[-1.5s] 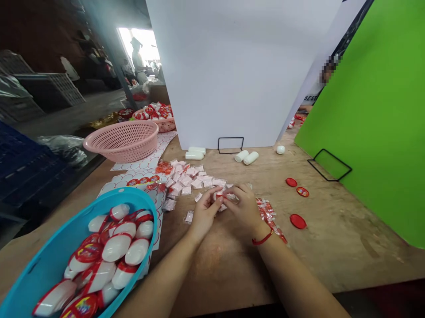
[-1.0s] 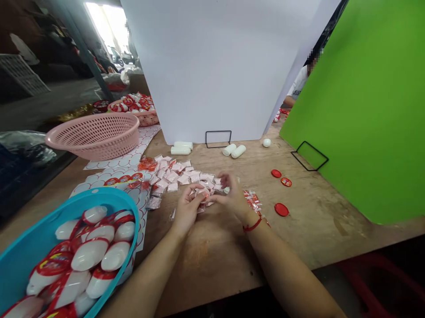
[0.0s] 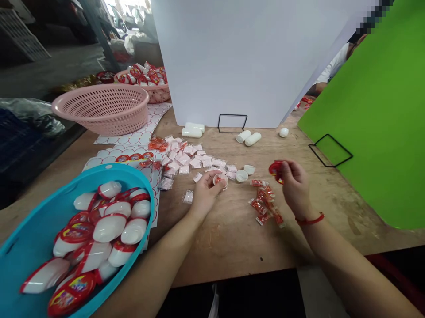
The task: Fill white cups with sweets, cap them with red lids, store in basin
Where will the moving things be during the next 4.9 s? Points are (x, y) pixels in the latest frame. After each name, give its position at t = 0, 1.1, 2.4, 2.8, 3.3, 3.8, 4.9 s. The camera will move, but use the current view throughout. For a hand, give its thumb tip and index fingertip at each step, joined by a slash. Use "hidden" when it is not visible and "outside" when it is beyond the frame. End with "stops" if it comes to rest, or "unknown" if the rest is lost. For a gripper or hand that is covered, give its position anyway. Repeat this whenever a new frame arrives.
red oval lid: (275, 168) (230, 182) (230, 174) (231, 174) (238, 168) (226, 175) (221, 182)
left hand: (229, 180)/(222, 175) (234, 188)/(228, 178) (225, 179)/(220, 173) (219, 174)/(220, 169) (226, 178)/(222, 178) (223, 183)/(222, 177) (226, 186)/(224, 175)
right hand: (280, 163)/(273, 165) (225, 189)/(231, 190) (224, 185)/(232, 183) (227, 179)/(230, 180) (240, 167)/(238, 162) (230, 178)/(225, 173) (217, 195)/(215, 182)

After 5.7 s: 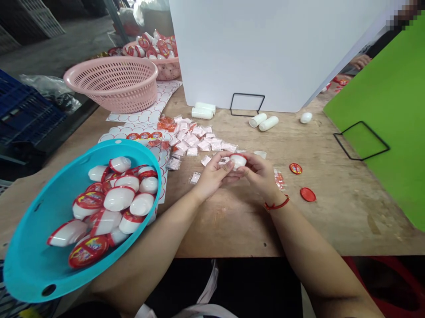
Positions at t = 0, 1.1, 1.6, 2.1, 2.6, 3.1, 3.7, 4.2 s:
white plastic cup: (237, 162) (235, 167) (227, 160) (146, 172) hidden hidden hidden hidden
white plastic cup: hidden hidden hidden (246, 165) (232, 165) (229, 164) (224, 161) (227, 160)
red oval lid: (238, 155) (238, 161) (230, 152) (144, 170) stops
red sweet packet: hidden hidden hidden hidden hidden (268, 187) (244, 153) (229, 160)
white sweet packet: hidden hidden hidden hidden hidden hidden (234, 154) (225, 157)
left hand: (237, 162)/(234, 157) (240, 169)/(227, 175) (224, 154)/(222, 156) unknown
right hand: (237, 167)/(236, 156) (240, 162)/(233, 165) (226, 169)/(229, 153) (201, 159)/(192, 141) (238, 171)/(241, 157) (266, 193)/(265, 192) (240, 156)/(248, 149) (232, 166)/(226, 157)

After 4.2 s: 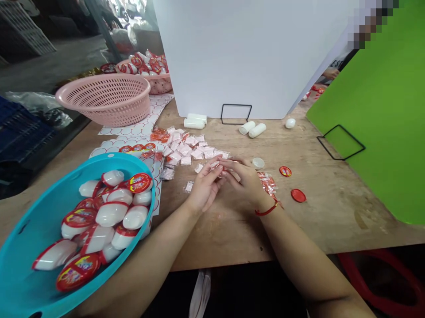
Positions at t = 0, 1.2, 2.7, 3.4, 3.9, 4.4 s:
white plastic cup: (216, 168) (219, 177) (224, 183) (229, 171) (229, 172) (221, 168)
red oval lid: (285, 171) (236, 166) (221, 177) (228, 164) (228, 166) (216, 164)
left hand: (224, 167)/(221, 157) (227, 177)/(225, 168) (230, 182)/(229, 168) (231, 170)/(231, 163) (227, 169)/(227, 167) (218, 164)/(220, 166)
right hand: (223, 173)/(217, 165) (241, 175)/(237, 160) (219, 189)/(217, 174) (234, 168)/(227, 169) (227, 175)/(224, 169) (220, 170)/(219, 165)

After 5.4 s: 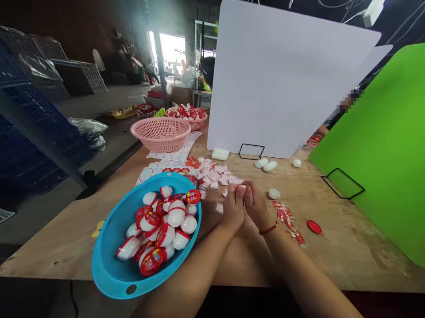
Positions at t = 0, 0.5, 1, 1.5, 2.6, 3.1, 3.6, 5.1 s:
white plastic cup: (242, 190) (222, 189) (158, 213) stops
white plastic cup: (274, 193) (274, 193) (274, 193) (256, 197) (236, 188) (243, 192) (237, 190) (243, 191)
red oval lid: (240, 186) (225, 184) (158, 207) stops
red oval lid: (314, 227) (314, 227) (314, 227) (314, 227) (314, 227) (314, 227) hidden (255, 187)
right hand: (246, 187)/(240, 188) (219, 194)/(218, 182) (228, 191)/(228, 174) (260, 202)/(261, 182) (250, 194)/(253, 187) (251, 190)/(250, 192) (289, 209)/(290, 193) (251, 190)/(248, 187)

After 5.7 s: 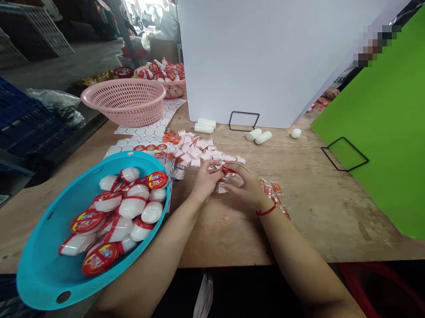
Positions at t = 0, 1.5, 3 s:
white plastic cup: (220, 171) (230, 175) (233, 177)
red oval lid: (228, 170) (234, 169) (244, 175)
left hand: (230, 170)/(219, 165) (231, 169)/(222, 171) (240, 186)/(235, 172)
right hand: (222, 183)/(222, 167) (231, 176)/(228, 170) (252, 160)/(238, 171)

